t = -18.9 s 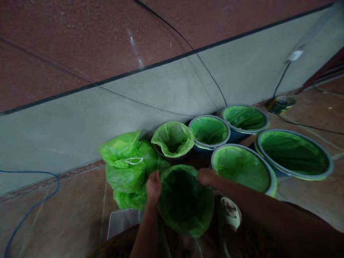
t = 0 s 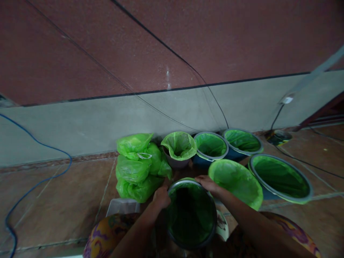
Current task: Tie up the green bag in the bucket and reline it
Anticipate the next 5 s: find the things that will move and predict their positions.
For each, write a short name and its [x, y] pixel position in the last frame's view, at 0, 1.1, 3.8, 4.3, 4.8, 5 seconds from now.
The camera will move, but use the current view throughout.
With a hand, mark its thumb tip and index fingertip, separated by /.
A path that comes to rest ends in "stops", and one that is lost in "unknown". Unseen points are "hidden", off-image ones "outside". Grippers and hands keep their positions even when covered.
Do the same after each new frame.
green plastic liner bag: [192, 214] [196, 222] [188, 207] [187, 213] [188, 221] [192, 223]
grey bucket rim ring: [192, 214] [195, 223] [188, 207] [187, 213] [188, 222] [192, 224]
left hand: [168, 200]/[169, 193] [187, 191]/[184, 195] [173, 196]/[172, 193] [165, 195]/[169, 186] [182, 188]/[181, 193] [184, 194]/[184, 198]

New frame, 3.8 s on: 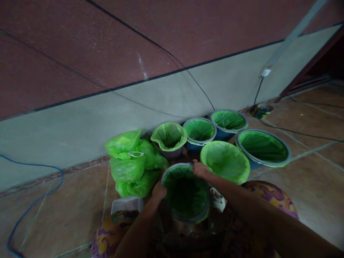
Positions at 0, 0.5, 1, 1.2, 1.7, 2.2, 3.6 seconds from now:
dark blue bucket: [186, 199] [185, 201] [186, 204] [189, 205] [183, 205] [182, 207] [184, 197]
green plastic liner bag: [186, 193] [185, 199] [186, 206] [190, 206] [183, 205] [182, 208] [184, 197]
grey bucket rim ring: [186, 193] [185, 199] [186, 206] [190, 207] [183, 205] [182, 208] [184, 197]
left hand: [171, 186]/[169, 183] [162, 187]/[165, 178] [176, 178]/[177, 182] [179, 182]/[180, 185] [170, 179]/[171, 183] [177, 180]/[177, 184] [164, 187]/[162, 180]
right hand: [194, 171]/[194, 164] [185, 171]/[183, 168] [185, 178]/[181, 175] [183, 179]/[181, 176] [185, 176]/[181, 174] [181, 180]/[178, 179] [195, 167]/[190, 167]

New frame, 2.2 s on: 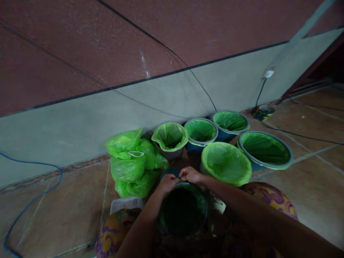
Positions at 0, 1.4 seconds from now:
dark blue bucket: [183, 208] [184, 197]
green plastic liner bag: [183, 209] [184, 197]
grey bucket rim ring: [183, 209] [184, 197]
left hand: [178, 180]/[178, 185] [164, 188]/[162, 180]
right hand: [182, 181]/[179, 179] [196, 168]/[191, 168]

